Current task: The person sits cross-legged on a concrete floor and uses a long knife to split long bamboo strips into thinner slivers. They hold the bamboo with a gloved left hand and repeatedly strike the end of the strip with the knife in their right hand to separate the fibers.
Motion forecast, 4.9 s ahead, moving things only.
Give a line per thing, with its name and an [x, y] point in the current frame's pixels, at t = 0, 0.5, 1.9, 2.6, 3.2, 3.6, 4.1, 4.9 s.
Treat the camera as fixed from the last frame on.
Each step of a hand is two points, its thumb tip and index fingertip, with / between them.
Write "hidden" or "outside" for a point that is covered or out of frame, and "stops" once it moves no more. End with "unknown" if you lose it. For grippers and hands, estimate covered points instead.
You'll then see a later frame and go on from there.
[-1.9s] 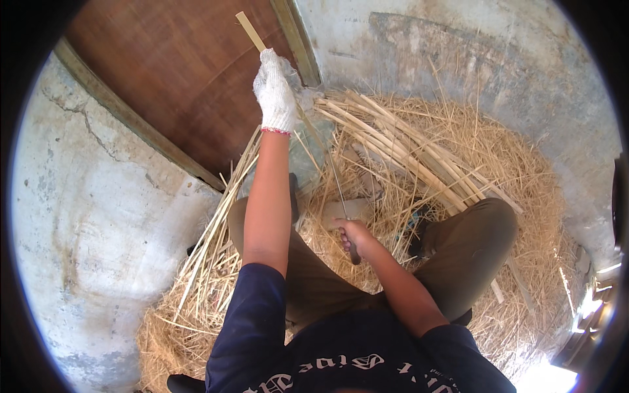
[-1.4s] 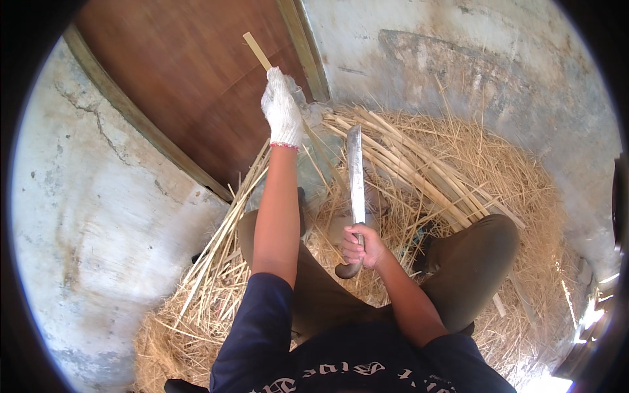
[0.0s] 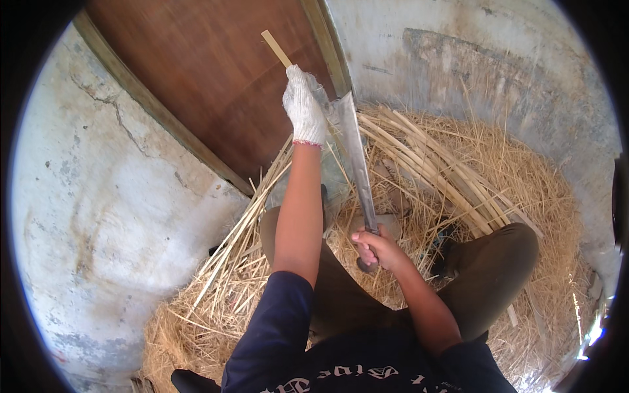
long bamboo strip: [329, 128] [336, 133] [346, 145] [343, 145] [336, 134] [331, 131] [337, 132] [342, 130]
long steel knife: [361, 177] [372, 200] [376, 205] [376, 215] [370, 213] [370, 207] [378, 215] [375, 216]
left hand: [289, 66]/[307, 85] [291, 66]/[310, 85] [311, 57]/[327, 74] [304, 60]/[320, 80] [289, 65]/[311, 83] [285, 66]/[306, 81] [295, 64]/[309, 83] [297, 63]/[318, 82]
right hand: [355, 235]/[369, 244] [368, 236]/[373, 243] [369, 237]/[375, 245] [370, 239]/[375, 246] [363, 241]/[371, 247] [366, 236]/[372, 245] [373, 241]/[377, 249] [364, 242]/[372, 246]

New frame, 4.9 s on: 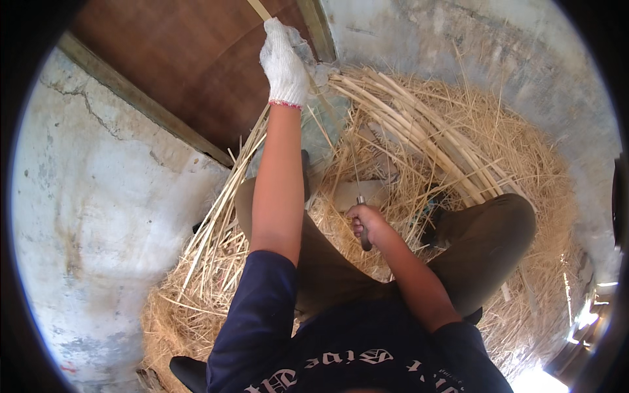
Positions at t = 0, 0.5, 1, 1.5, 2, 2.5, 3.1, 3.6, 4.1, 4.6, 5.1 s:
long bamboo strip: [316, 91] [316, 93] [294, 92] [257, 85] [268, 71] [255, 86] [188, 150] [199, 130] [193, 140] [191, 152] [170, 145]
long steel knife: [358, 183] [352, 175] [381, 187] [369, 110] [366, 78] [386, 75] [357, 128] [342, 134] [339, 114] [352, 107] [267, 139]
left hand: [263, 22]/[288, 40] [267, 22]/[291, 41] [195, 21]/[231, 38] [182, 16]/[209, 32] outside [160, 2]/[206, 5] [53, 296]/[85, 271] [46, 255]/[78, 231] [63, 324]/[85, 309] [72, 325]/[90, 305] [73, 328]/[94, 306]
right hand: [348, 211]/[356, 215] [352, 209]/[353, 217] [375, 212]/[376, 218] [355, 185]/[364, 186] [357, 212]/[371, 208] [348, 185]/[362, 190] [374, 174]/[381, 173] [353, 185]/[357, 189] [356, 175]/[362, 182] [355, 172]/[363, 181] [337, 186]/[344, 180]

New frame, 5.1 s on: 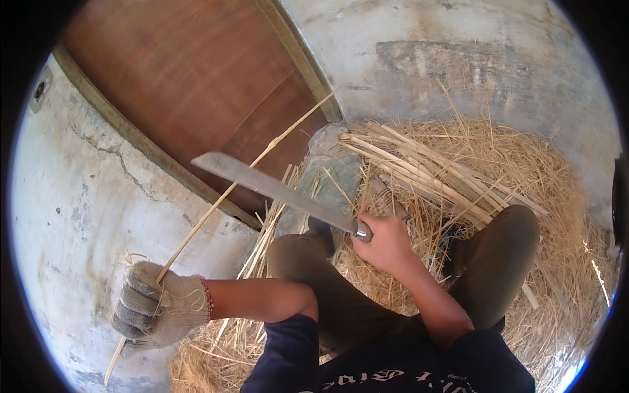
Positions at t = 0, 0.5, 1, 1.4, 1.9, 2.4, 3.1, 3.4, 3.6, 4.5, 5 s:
long bamboo strip: [217, 204] [238, 201] [250, 197] [252, 194] [241, 183] [262, 169] [319, 165] [312, 166] [315, 164] [309, 167] [308, 171]
long steel knife: [293, 199] [301, 188] [336, 165] [355, 158] [411, 173] [399, 158] [373, 218] [370, 201] [364, 226] [371, 223] [362, 228]
left hand: [114, 340]/[143, 324] [121, 343]/[153, 325] [110, 321]/[153, 303] [109, 301]/[148, 284] [106, 298]/[133, 298] [134, 195]/[162, 187] [258, 107]/[281, 124] [252, 109]/[274, 127] [254, 109]/[277, 128] [244, 121]/[269, 135] [241, 127]/[267, 144]
right hand: [355, 232]/[361, 226] [365, 224]/[371, 220] [373, 219]/[380, 219] [380, 215]/[384, 213] [406, 205]/[408, 213] [388, 209]/[392, 218] [368, 248]/[373, 252] [370, 247]/[374, 256] [360, 261]/[366, 265] [364, 259]/[370, 261] [368, 256]/[370, 263]

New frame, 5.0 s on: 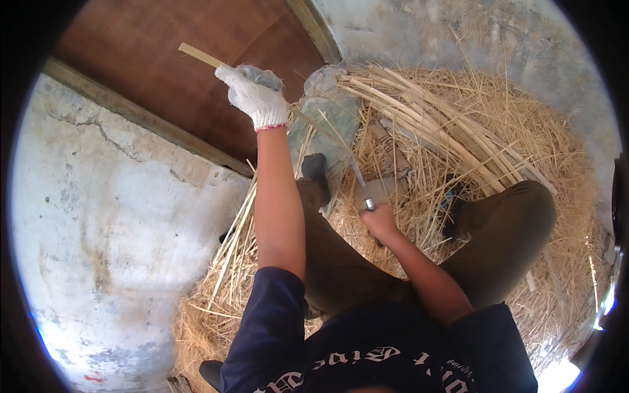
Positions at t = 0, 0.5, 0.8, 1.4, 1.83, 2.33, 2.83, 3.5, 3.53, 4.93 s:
long bamboo strip: [298, 114] [297, 111] [291, 114] [295, 115] [294, 114] [269, 98] [250, 159] [251, 166] [248, 162] [295, 111]
long steel knife: [360, 177] [372, 151] [358, 176] [366, 190] [352, 174] [366, 161] [376, 132] [398, 125] [397, 126] [353, 164]
left hand: [218, 69]/[249, 85] [218, 67]/[250, 85] [212, 71]/[246, 90] [218, 67]/[252, 86] [207, 70]/[245, 89] [140, 110]/[205, 96] [66, 285]/[113, 280] [82, 300]/[115, 290] [82, 297]/[115, 287] [203, 69]/[246, 94]
right hand: [365, 208]/[368, 216] [361, 207]/[365, 214] [367, 214]/[371, 222] [368, 221]/[374, 228] [362, 209]/[367, 216] [370, 200]/[373, 208] [386, 183]/[388, 188] [401, 173]/[402, 165] [398, 170]/[398, 163] [354, 206]/[361, 209]

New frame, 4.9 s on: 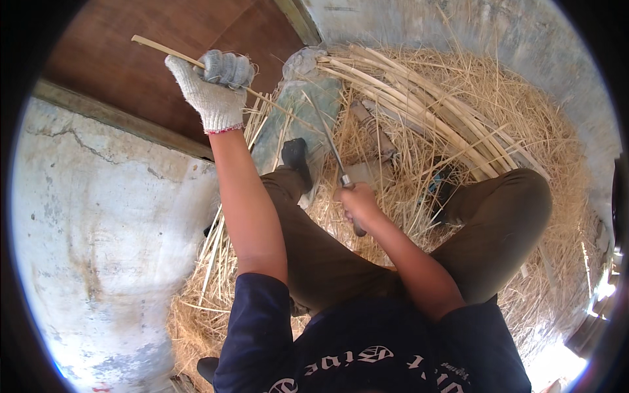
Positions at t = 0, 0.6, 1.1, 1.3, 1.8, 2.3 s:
long bamboo strip: [263, 98] [256, 103] stops
long steel knife: [333, 149] [345, 145] [333, 173] [344, 157] [317, 141] [311, 142]
left hand: [162, 64]/[210, 84] [157, 80]/[202, 93] [155, 83]/[199, 92] [155, 82]/[199, 93] [156, 83]/[199, 95] [163, 74]/[205, 90]
right hand: [337, 194]/[343, 197] [342, 197]/[344, 205] [342, 204]/[349, 210] [345, 196]/[352, 204] [337, 193]/[345, 198] [338, 195]/[343, 200]

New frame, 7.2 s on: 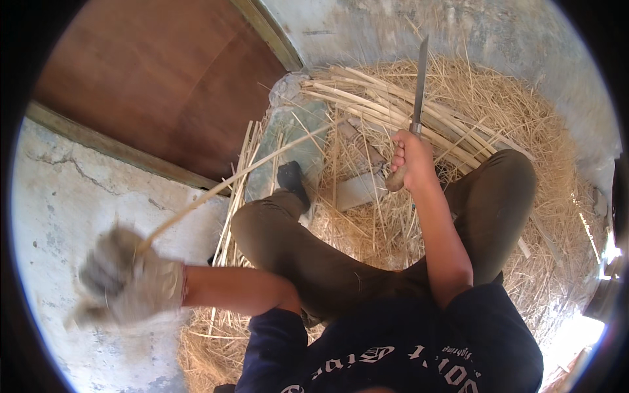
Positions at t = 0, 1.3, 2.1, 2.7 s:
long bamboo strip: [224, 185] [285, 123] [302, 129] [310, 131]
long steel knife: [418, 106] [350, 173] [347, 180] [352, 173]
left hand: [80, 322]/[117, 306] [189, 81]/[239, 101] [233, 75]/[262, 88] [244, 71]/[269, 84]
right hand: [395, 134]/[402, 142] [357, 223]/[367, 229] [350, 230]/[358, 241] [353, 230]/[359, 236]

